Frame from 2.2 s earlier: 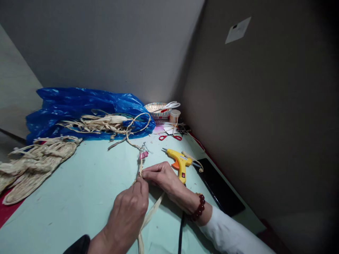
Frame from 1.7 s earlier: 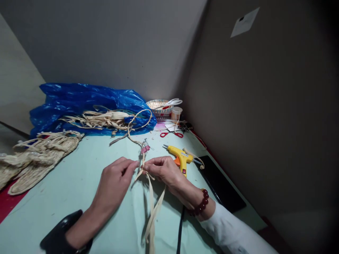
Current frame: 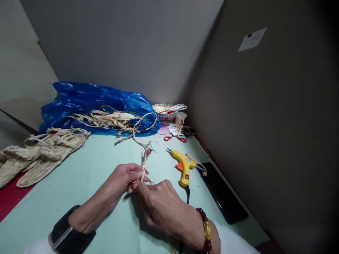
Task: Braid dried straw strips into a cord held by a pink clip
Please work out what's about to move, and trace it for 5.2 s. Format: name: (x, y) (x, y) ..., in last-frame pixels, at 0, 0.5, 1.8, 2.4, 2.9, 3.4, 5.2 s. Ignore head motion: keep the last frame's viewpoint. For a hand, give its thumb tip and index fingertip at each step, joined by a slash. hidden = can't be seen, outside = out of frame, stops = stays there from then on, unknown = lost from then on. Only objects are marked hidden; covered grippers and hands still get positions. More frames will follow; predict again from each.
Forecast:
left hand: (148, 172)/(148, 175) (148, 174)/(147, 174) (143, 171)/(144, 178) (147, 188)/(155, 186) (152, 170)/(150, 173) (151, 172)/(146, 179) (151, 172)/(142, 180)
right hand: (146, 203)/(140, 195) (145, 172)/(146, 172) (148, 175)/(150, 179) (149, 175)/(149, 176) (151, 172)/(151, 176) (151, 175)/(147, 179) (190, 140)/(193, 135)

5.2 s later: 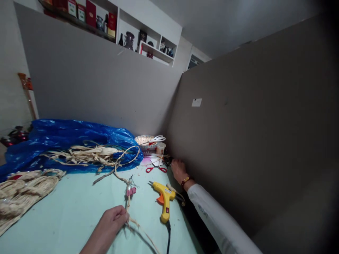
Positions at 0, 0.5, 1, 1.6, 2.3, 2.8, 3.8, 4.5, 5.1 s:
thin straw strip: hidden (165, 153) (141, 232) (144, 223) hidden hidden hidden hidden hidden
short straw strip: hidden hidden hidden hidden hidden hidden hidden (103, 168) (102, 144)
left hand: (133, 211)/(123, 222) (132, 211)/(122, 222) (133, 209)/(123, 221) (132, 210)/(124, 221) (129, 215)/(122, 223) (127, 215)/(121, 222) (127, 216)/(121, 223) (125, 217)/(122, 222) (124, 217)/(120, 222)
right hand: (170, 169)/(172, 164) (167, 156)/(166, 158) (145, 186)/(146, 191) (147, 187)/(145, 190) (170, 149)/(168, 151) (134, 150)/(134, 150) (152, 128)/(148, 127) (109, 176)/(110, 174) (105, 156)/(104, 157)

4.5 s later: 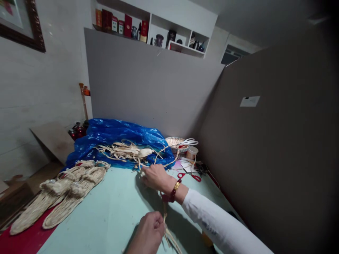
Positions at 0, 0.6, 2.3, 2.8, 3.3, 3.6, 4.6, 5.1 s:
short straw strip: (140, 167) (143, 145) (127, 137) hidden hidden hidden hidden hidden
wide straw husk strip: (145, 152) (145, 152) (145, 152) (145, 152) (140, 153) (146, 158) (166, 121) (157, 180)
right hand: (145, 176)/(146, 173) (145, 157)/(144, 157) (137, 138)/(137, 134) (134, 143)/(132, 139) (140, 148)/(141, 149) (153, 158)/(153, 159) (168, 122)/(167, 123) (164, 180)/(165, 180)

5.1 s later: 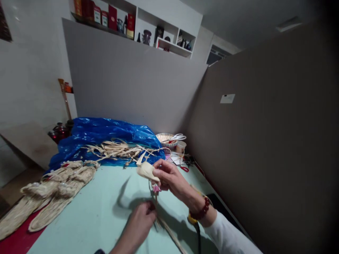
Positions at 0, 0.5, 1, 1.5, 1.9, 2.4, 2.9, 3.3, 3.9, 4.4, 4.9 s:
braided straw cord: (157, 198) (158, 195) (162, 212) (159, 213) (160, 201) (159, 199) (158, 196) (157, 198) (158, 194) (158, 196) (157, 197)
wide straw husk strip: (147, 171) (158, 204) (157, 198) (154, 199) (154, 201) (150, 203) (149, 202) (148, 202) (147, 203) (145, 204) (144, 205)
right hand: (154, 171)/(155, 171) (167, 201)/(167, 205) (166, 199)/(166, 203) (166, 206)/(159, 202) (165, 209)/(160, 211) (166, 214)/(166, 220) (163, 197)/(162, 205) (169, 208)/(168, 210) (164, 206)/(170, 202) (164, 198)/(169, 192) (162, 202)/(165, 199)

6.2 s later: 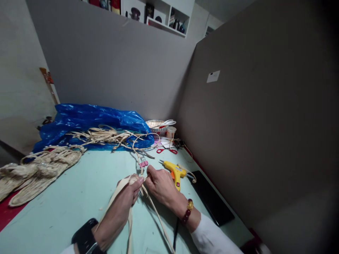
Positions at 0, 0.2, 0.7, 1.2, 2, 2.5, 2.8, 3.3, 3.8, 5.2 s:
braided straw cord: (142, 172) (140, 173) (140, 183) (144, 186) (144, 188) (145, 190) (143, 193) (143, 193) (142, 189) (142, 176)
wide straw husk strip: (130, 180) (129, 181) (138, 170) (135, 174) (139, 173) (139, 173) (138, 175) (140, 177) (143, 178) (138, 176)
narrow straw husk strip: hidden hidden hidden hidden hidden hidden hidden hidden (174, 150) (179, 156)
left hand: (146, 176)/(138, 187) (146, 176)/(136, 187) (144, 177)/(139, 184) (146, 182)/(139, 188) (146, 179)/(144, 183) (146, 180)/(145, 183) (144, 185)/(147, 181) (144, 186)/(146, 181) (146, 186)/(142, 190) (147, 182)/(144, 185)
right hand: (149, 178)/(147, 178) (152, 179)/(149, 183) (154, 174)/(152, 177) (147, 182)/(148, 182) (146, 181)/(147, 182) (145, 182)/(147, 185) (144, 185)/(145, 188) (146, 180)/(147, 184) (189, 148)/(189, 151) (145, 188)/(147, 190)

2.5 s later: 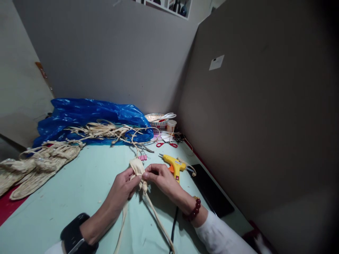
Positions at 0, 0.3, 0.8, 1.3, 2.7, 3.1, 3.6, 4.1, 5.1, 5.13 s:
braided straw cord: (143, 183) (141, 186) (141, 186) (140, 183) (140, 169) (140, 169) (139, 170) (141, 172) (142, 180) (142, 181)
wide straw husk strip: (137, 167) (136, 168) (138, 171) (141, 171) (136, 170) (135, 172) (134, 174) (136, 174) (139, 169) (139, 168)
narrow straw husk strip: hidden hidden hidden (172, 143) (179, 149) stops
left hand: (144, 173)/(144, 177) (142, 178)/(146, 175) (142, 179)/(145, 174) (145, 179)/(140, 183) (145, 175)/(143, 178) (146, 175)/(140, 179) (144, 176)/(138, 180) (146, 179)/(143, 180) stops
right hand: (143, 176)/(145, 179) (142, 179)/(143, 182) (143, 174)/(145, 177) (189, 140)/(189, 143) (143, 182)/(146, 184) (146, 175)/(149, 175) (146, 175)/(152, 173) (142, 186)/(147, 183) (146, 180)/(146, 186) (146, 181)/(146, 186)

